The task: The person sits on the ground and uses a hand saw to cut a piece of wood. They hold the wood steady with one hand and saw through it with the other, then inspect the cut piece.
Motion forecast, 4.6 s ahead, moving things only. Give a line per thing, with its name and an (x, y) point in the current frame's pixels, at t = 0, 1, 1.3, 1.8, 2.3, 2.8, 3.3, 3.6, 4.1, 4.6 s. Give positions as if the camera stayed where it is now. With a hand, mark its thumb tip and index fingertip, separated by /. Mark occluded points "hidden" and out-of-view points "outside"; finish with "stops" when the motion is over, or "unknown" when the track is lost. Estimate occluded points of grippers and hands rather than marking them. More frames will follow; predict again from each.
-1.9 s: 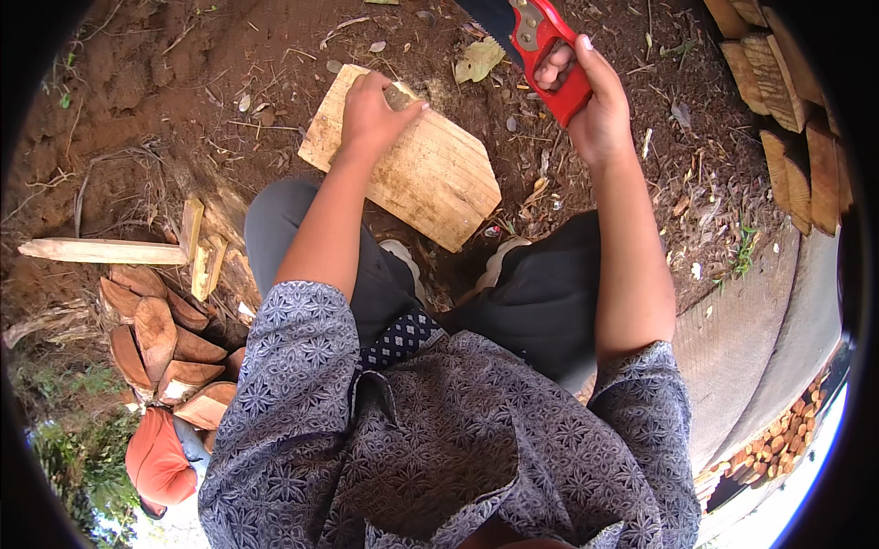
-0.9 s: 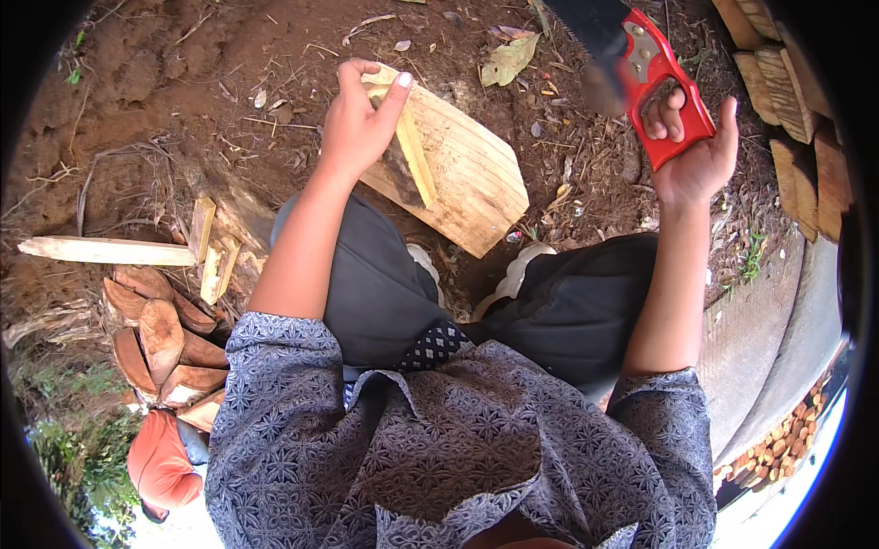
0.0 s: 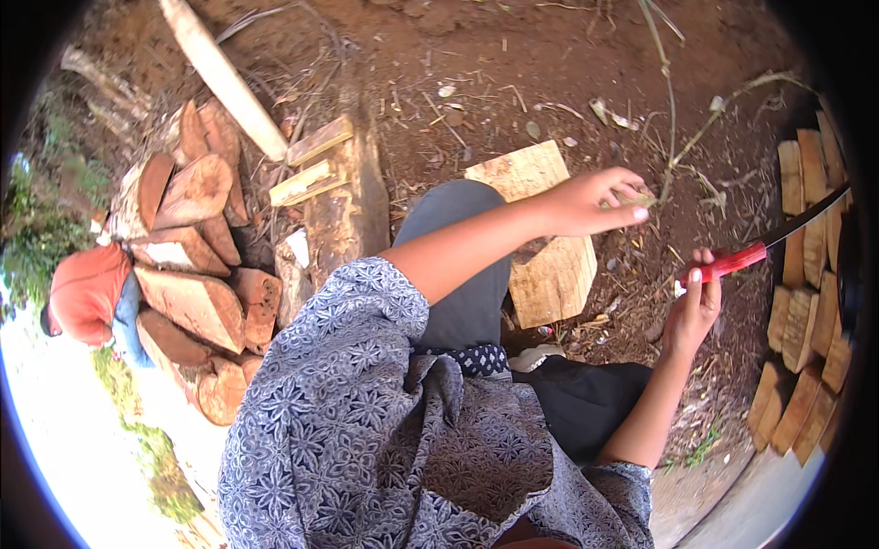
red-handled hand saw: (769, 240) (141, 222) (148, 213) (162, 212) (183, 183) stops
small narrow wood block: (533, 248) (533, 248) (533, 248) (533, 248) (533, 248) (533, 248) (550, 228) (553, 231) (554, 223) (554, 223)
left hand: (642, 218)/(639, 181) (158, 179)/(166, 180) (151, 173)/(161, 177) (172, 182)/(175, 180) (294, 150)/(300, 158) (390, 247)/(387, 237) (375, 230)/(381, 220) (386, 212)/(394, 197) (335, 194)/(347, 169) (304, 123)/(285, 141)
right hand: (695, 271)/(701, 252) (545, 243)/(567, 202) (547, 255)/(569, 208) (542, 264)/(565, 214) (542, 263)/(568, 214) (536, 264)/(564, 216) (532, 265)/(555, 216) (542, 243)/(558, 219) outside/(643, 534) (515, 417)/(513, 444)

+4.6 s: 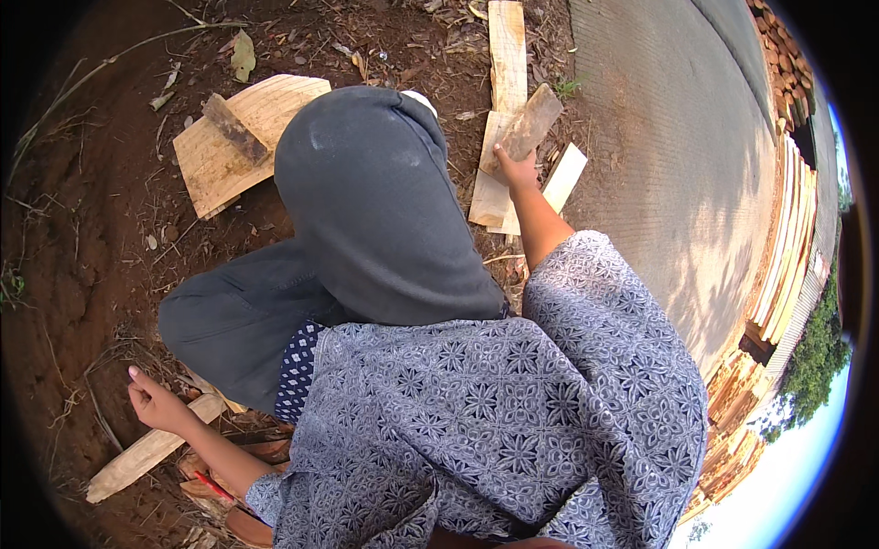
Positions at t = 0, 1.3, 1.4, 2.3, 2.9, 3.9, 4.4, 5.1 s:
short grey-brown plank: (523, 130) (561, 179) (550, 186) stops
short pale plank: (558, 185) hidden hidden (589, 190) (565, 185) (545, 209) stops
left hand: (131, 368)/(153, 388) (186, 293)/(195, 306) (190, 291)/(199, 303) (191, 287)/(201, 298) (195, 287)/(203, 298) (220, 361)/(234, 366) (204, 406)/(195, 408) (171, 399)/(171, 426)
right hand: (493, 148)/(536, 152) (519, 188)/(553, 176) (492, 186)/(531, 170) (561, 201)/(608, 206) (537, 197)/(579, 196) (537, 78)/(542, 73) outside (528, 34)/(522, 31)

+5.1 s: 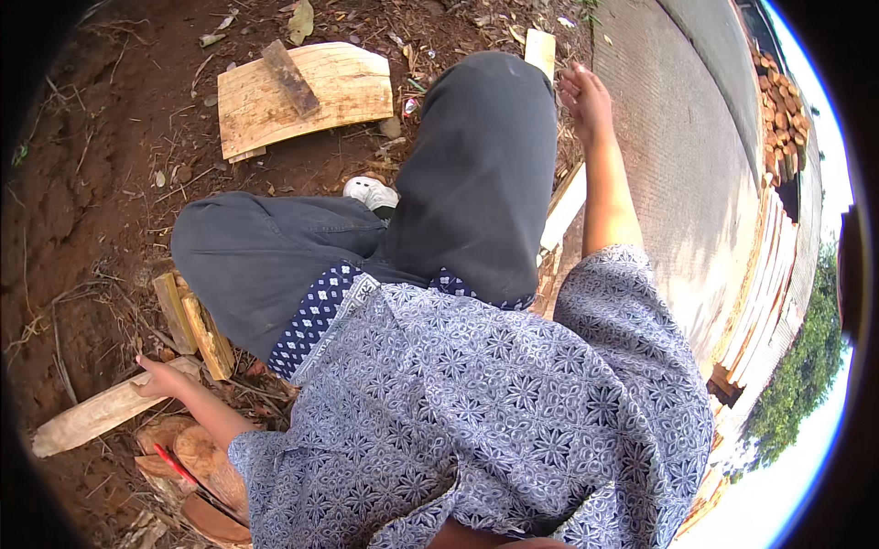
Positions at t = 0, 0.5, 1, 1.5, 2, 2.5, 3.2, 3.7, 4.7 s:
long plank with one dark weathered face: (540, 58) (536, 134) (599, 132) outside (209, 140) (216, 116) (235, 103) (246, 110) (244, 114)
left hand: (139, 351)/(131, 383) (108, 306)/(106, 296) (166, 232)/(171, 215) (98, 210)/(140, 145) (142, 178)/(153, 161) (208, 123)/(213, 101) (113, 190)/(162, 134) (203, 99)/(198, 91) (198, 108)/(193, 101)
right hand: (579, 68)/(571, 65) (499, 211)/(545, 197) (628, 170)/(585, 140) (667, 51)/outside (393, 9)/(396, 21) (271, 75)/(272, 56) (278, 93)/(279, 83) (289, 102)/(293, 90) (285, 104)/(287, 90)

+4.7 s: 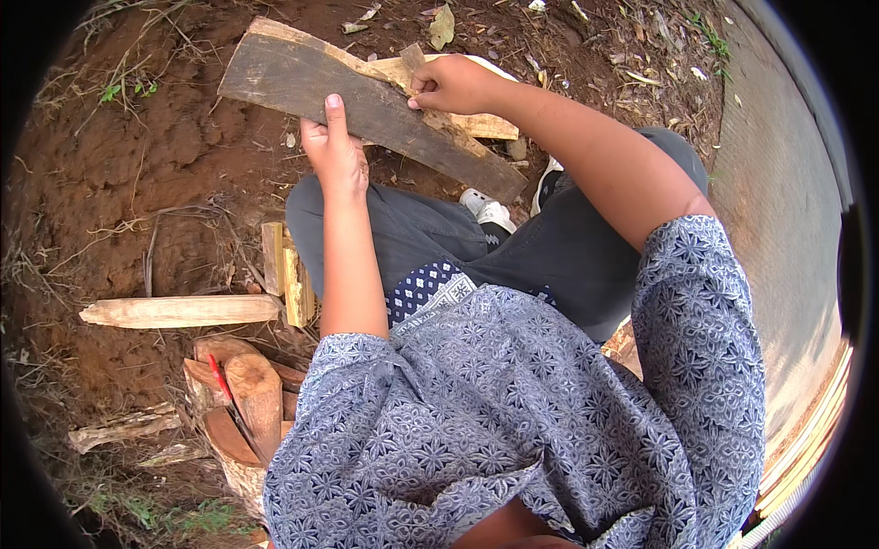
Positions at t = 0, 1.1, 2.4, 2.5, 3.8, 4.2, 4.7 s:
small narrow wood block: (415, 65) (415, 65) (415, 65) (415, 65) (552, 33) (661, 114) hidden
long plank with one dark weathered face: (374, 107) (280, 171) (353, 142) (353, 140) (392, 115) (390, 108) (388, 108)
left hand: (329, 97)/(325, 88) (147, 264)/(153, 230) (223, 174)/(237, 149) (225, 172)/(239, 147) (296, 148)/(310, 152) (323, 105)/(299, 109) (411, 126)/(398, 94)
right hand: (413, 106)/(417, 93) (415, 106)/(448, 109) (461, 87)/(489, 81) (453, 86)/(480, 75) (595, 62)/(587, 33) (661, 143)/(666, 143) (652, 234)/(651, 240)

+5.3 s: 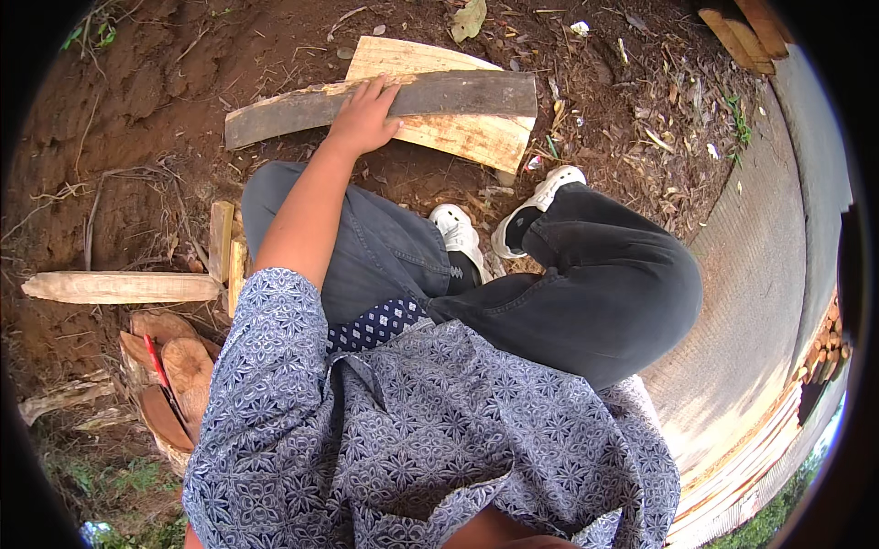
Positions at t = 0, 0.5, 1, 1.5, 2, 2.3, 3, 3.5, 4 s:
short pale plank: hidden hidden (466, 89) (449, 100) (459, 104) (458, 102) (456, 100) (368, 85) (322, 104)
left hand: (396, 120)/(393, 81) (346, 83)/(326, 59) (411, 125)/(386, 53) (393, 125)/(389, 74) (385, 127)/(388, 77) (383, 128)/(386, 76) (382, 122)/(383, 79) (291, 142)/(266, 88) (245, 133)/(256, 141)
right hand: (616, 298)/(611, 299) (645, 284)/(641, 286) (531, 121)/(526, 66) (503, 128)/(497, 68) (539, 135)/(539, 78) (539, 132)/(537, 73) (547, 124)/(537, 75) (507, 98)/(484, 33) (387, 118)/(388, 61)

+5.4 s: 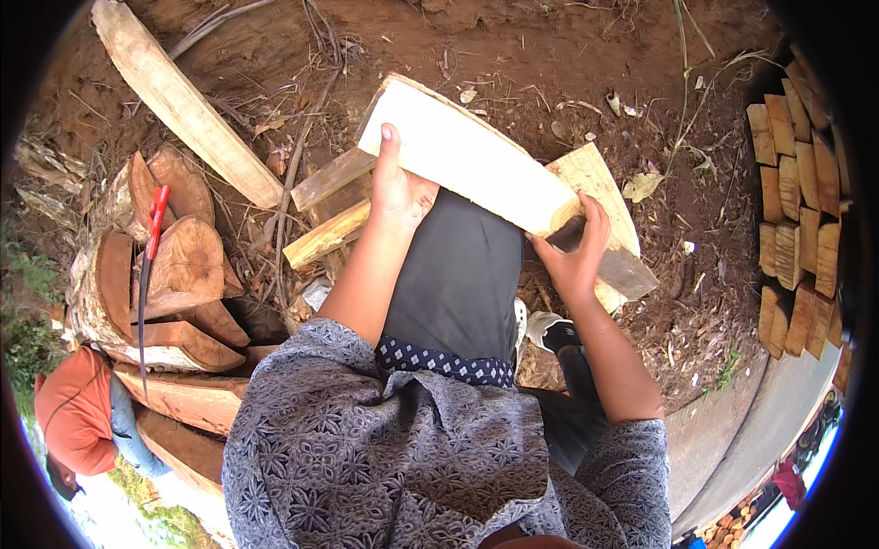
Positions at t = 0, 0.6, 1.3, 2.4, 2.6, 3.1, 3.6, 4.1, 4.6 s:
short pale plank: (467, 155) (464, 168) (466, 177) (475, 160) (472, 164) (474, 173) (483, 190) (490, 218) (497, 164)
long plank with one dark weathered face: (566, 233) (565, 242) (571, 231) (554, 223) (552, 224) (554, 231) (535, 197) (527, 226) (554, 239)
left hand: (375, 122)/(417, 109) (358, 132)/(408, 113) (354, 130)/(387, 107) (382, 100)/(406, 91) (377, 104)/(402, 94) (373, 116)/(389, 101) (346, 133)/(396, 94) (345, 179)/(404, 137) (403, 100)/(427, 86)
right hand: (536, 236)/(581, 191) (533, 240)/(578, 204) (553, 234)/(568, 201) (532, 234)/(564, 180) (532, 235)/(563, 184) (529, 242)/(569, 190) (555, 249)/(577, 219) (555, 267)/(571, 252) (541, 244)/(581, 190)

